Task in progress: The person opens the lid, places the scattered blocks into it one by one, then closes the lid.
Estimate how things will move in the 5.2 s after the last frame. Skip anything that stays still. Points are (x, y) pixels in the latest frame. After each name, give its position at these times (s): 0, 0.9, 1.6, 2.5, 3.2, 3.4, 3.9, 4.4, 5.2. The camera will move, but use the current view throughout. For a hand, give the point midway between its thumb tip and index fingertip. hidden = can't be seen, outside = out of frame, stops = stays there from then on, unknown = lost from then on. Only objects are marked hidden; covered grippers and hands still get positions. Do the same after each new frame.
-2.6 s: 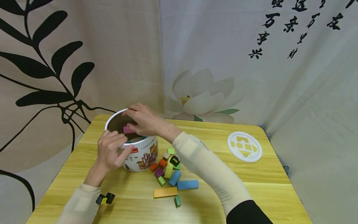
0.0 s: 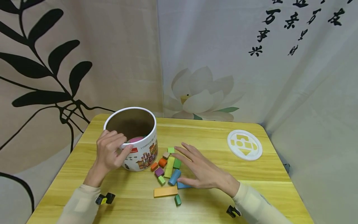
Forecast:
blue rectangular block: (185, 185) (185, 185) (186, 184) (188, 185) (187, 169) (186, 163) (179, 152) (171, 143) (157, 134)
right hand: (172, 167) (178, 180) (181, 185) (183, 185) (182, 171) (181, 164) (174, 152) (167, 144) (153, 136)

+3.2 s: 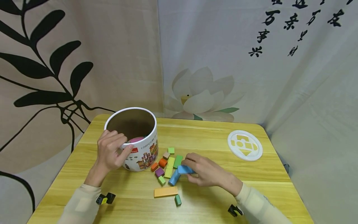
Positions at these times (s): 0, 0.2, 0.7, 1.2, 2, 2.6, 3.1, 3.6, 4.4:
blue rectangular block: (187, 169) (186, 163) (179, 151) (172, 143) (157, 134) (141, 128) (131, 125) (126, 121) hidden
right hand: (182, 171) (181, 164) (174, 152) (168, 144) (154, 136) (138, 130) (127, 126) (122, 122) (118, 121)

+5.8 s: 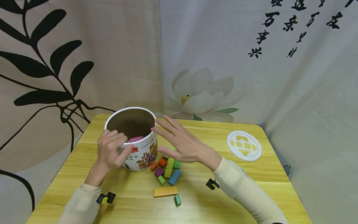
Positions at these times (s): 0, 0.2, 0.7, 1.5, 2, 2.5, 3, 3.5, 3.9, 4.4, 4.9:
blue cylinder block: (175, 177) (175, 177) (175, 177) (175, 177) (175, 180) (178, 181) (182, 177) (183, 172) (183, 162) (180, 150) (173, 139)
right hand: (154, 139) (161, 148) (166, 168) (169, 182) (170, 182) (174, 182) (176, 178) (176, 172) (175, 163) (172, 150) (166, 141)

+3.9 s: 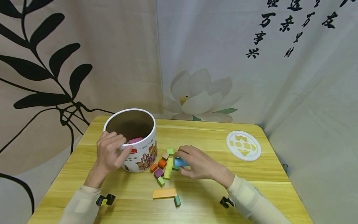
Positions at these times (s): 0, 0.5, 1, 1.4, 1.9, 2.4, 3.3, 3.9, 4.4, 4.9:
blue cylinder block: (181, 162) (178, 150) (172, 140) (163, 131) (149, 122) (136, 118) hidden hidden hidden hidden
right hand: (175, 163) (171, 151) (165, 141) (156, 133) (143, 123) (130, 119) (122, 120) (125, 122) (135, 127) (149, 136)

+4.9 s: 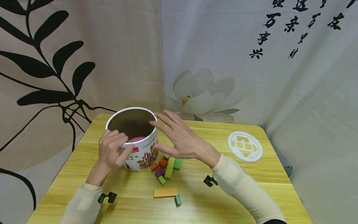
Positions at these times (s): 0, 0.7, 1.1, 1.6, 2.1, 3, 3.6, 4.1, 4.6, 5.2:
long flat orange block: (166, 193) (166, 193) (166, 193) (166, 193) (166, 193) (166, 191) (167, 180) (169, 160) (166, 142) (157, 128)
right hand: (151, 135) (164, 163) (162, 179) (161, 188) (162, 190) (164, 190) (168, 181) (169, 160) (166, 143) (157, 129)

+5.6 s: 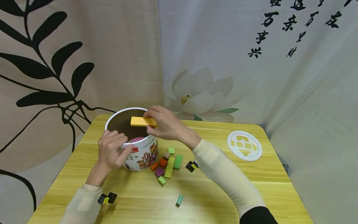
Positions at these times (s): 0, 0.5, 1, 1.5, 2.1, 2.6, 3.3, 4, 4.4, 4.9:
long flat orange block: (144, 122) (133, 120) (132, 127) (133, 139) stops
right hand: (144, 123) (133, 121) (129, 120) (127, 119) (137, 126) (159, 147) (170, 187) (174, 203) (175, 203) (177, 203)

